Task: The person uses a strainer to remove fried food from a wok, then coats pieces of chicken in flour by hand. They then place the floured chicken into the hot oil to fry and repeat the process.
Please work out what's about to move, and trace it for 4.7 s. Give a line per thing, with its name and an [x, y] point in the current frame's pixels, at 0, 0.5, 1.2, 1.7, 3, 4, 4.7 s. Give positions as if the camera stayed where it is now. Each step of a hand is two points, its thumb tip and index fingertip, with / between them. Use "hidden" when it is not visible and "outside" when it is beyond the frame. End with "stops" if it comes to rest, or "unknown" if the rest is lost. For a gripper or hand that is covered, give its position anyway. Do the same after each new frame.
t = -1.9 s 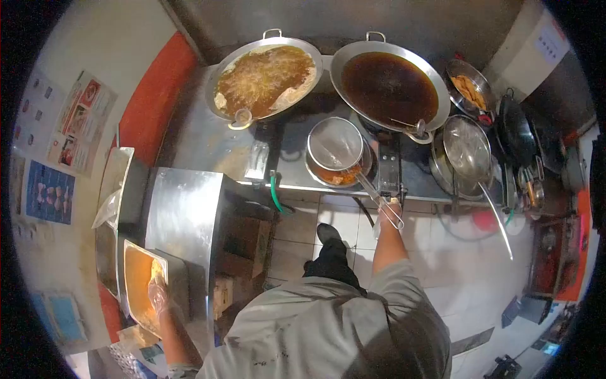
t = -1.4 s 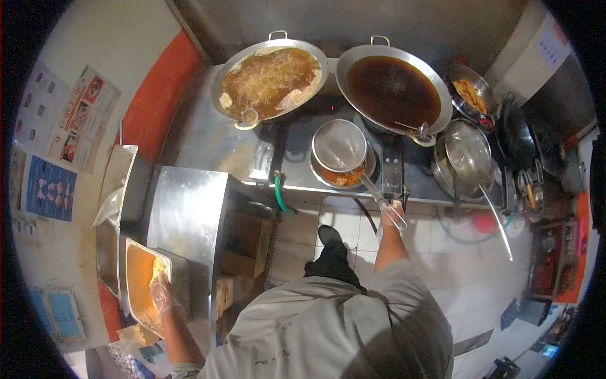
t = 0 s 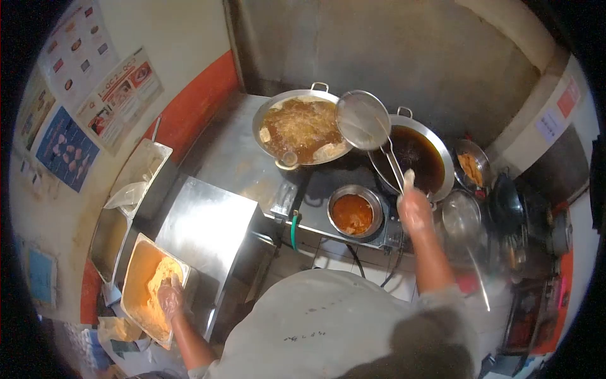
round fine-mesh strainer with wire handle: [365, 124] [339, 131] [313, 138] [316, 130] [420, 122] [399, 159] [393, 157]
right hand: [405, 187]/[412, 182] [352, 130]/[355, 129] [340, 146]/[342, 149] [355, 142]/[357, 141] [456, 150]/[457, 155] [434, 192]/[433, 188] [435, 195]/[431, 190]

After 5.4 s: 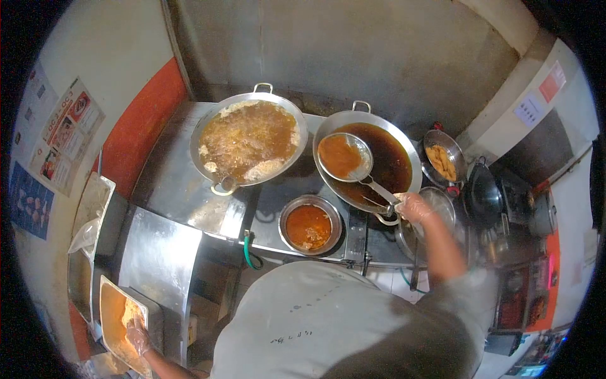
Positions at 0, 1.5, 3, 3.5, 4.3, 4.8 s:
round fine-mesh strainer with wire handle: [347, 160] [350, 158] [369, 133] [371, 137] [355, 179] [311, 239]
right hand: [397, 209]/[391, 200] [399, 210]/[395, 200] [409, 203]/[406, 193] [410, 207]/[406, 197] [380, 258]/[385, 243] [356, 294]/[360, 278]

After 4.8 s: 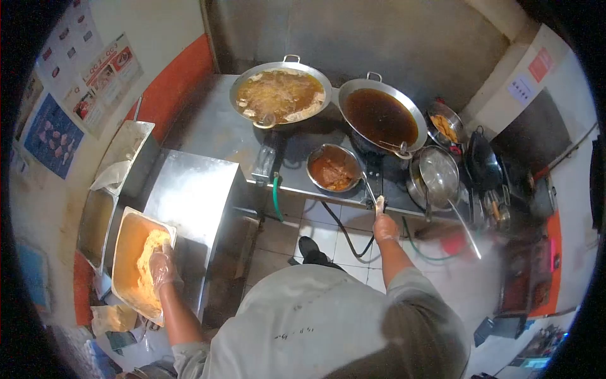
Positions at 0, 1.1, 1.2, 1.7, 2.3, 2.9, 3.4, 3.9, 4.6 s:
round fine-mesh strainer with wire handle: [339, 168] [365, 147] [378, 131] [427, 110] [387, 127] [371, 99] [381, 93] [384, 92] [388, 99]
left hand: [167, 242]/[164, 250] [166, 241]/[164, 247] [166, 242]/[162, 246] [165, 244]/[162, 246] [161, 248]/[154, 252] [159, 246]/[157, 254] stops
right hand: [380, 219]/[383, 205] [390, 217]/[397, 206] [400, 210]/[409, 192] [444, 125]/[446, 128] [415, 130]/[415, 131] [390, 124]/[387, 125] [398, 120]/[396, 121] [401, 119]/[399, 120] [414, 135]/[413, 134]

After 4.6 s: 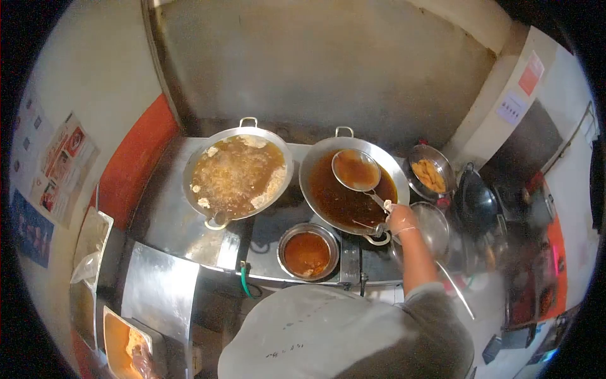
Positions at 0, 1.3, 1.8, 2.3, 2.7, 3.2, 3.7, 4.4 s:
round fine-mesh strainer with wire handle: [358, 172] [355, 170] [358, 170] [353, 181] [336, 202] [318, 259] [295, 265] [310, 261]
right hand: [391, 217]/[391, 212] [389, 212]/[391, 217] [383, 214]/[389, 218] [385, 230]/[391, 228] [379, 280]/[383, 275] [359, 312]/[360, 312] [330, 306]/[331, 302] [355, 315]/[357, 313]

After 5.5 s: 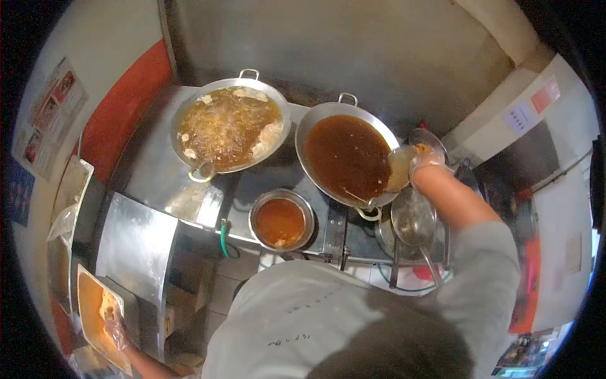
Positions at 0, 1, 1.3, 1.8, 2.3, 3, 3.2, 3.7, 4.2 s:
round fine-mesh strainer with wire handle: [400, 169] [349, 134] [358, 128] [363, 127] [350, 147] [347, 157] [341, 163] [281, 224] [297, 225]
left hand: [114, 310]/[111, 307] [112, 306]/[112, 310] [113, 306]/[115, 310] [114, 307]/[114, 309] [113, 307]/[113, 311] [114, 306]/[117, 310] [115, 306]/[117, 310] [106, 315]/[93, 308] [119, 345]/[102, 328]
right hand: [417, 172]/[419, 168] [374, 176]/[373, 175] [380, 167]/[378, 168] [395, 177]/[396, 176] [388, 196]/[391, 199] [387, 215]/[394, 212] [377, 235]/[387, 233] [330, 278]/[331, 286] [342, 280]/[337, 285]

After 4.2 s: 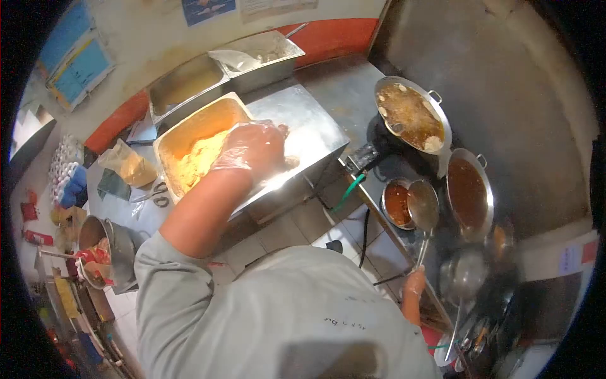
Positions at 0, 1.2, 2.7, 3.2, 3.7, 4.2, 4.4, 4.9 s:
round fine-mesh strainer with wire handle: [423, 208] [426, 214] [498, 209] [481, 185] [469, 180] [475, 187] [491, 192] [474, 206]
left hand: [291, 158]/[278, 134] [320, 182]/[336, 147] [238, 143]/[215, 137] [240, 146]/[217, 143] [247, 141]/[222, 140] [234, 147]/[218, 144] [228, 147]/[215, 141] [237, 145]/[219, 142]
right hand: [423, 268]/[413, 271] [419, 274]/[416, 279] [502, 221]/[502, 224] [484, 222]/[483, 226] [484, 228]/[482, 232] [488, 241]/[488, 240] [502, 239]/[500, 243] [490, 252]/[491, 257]

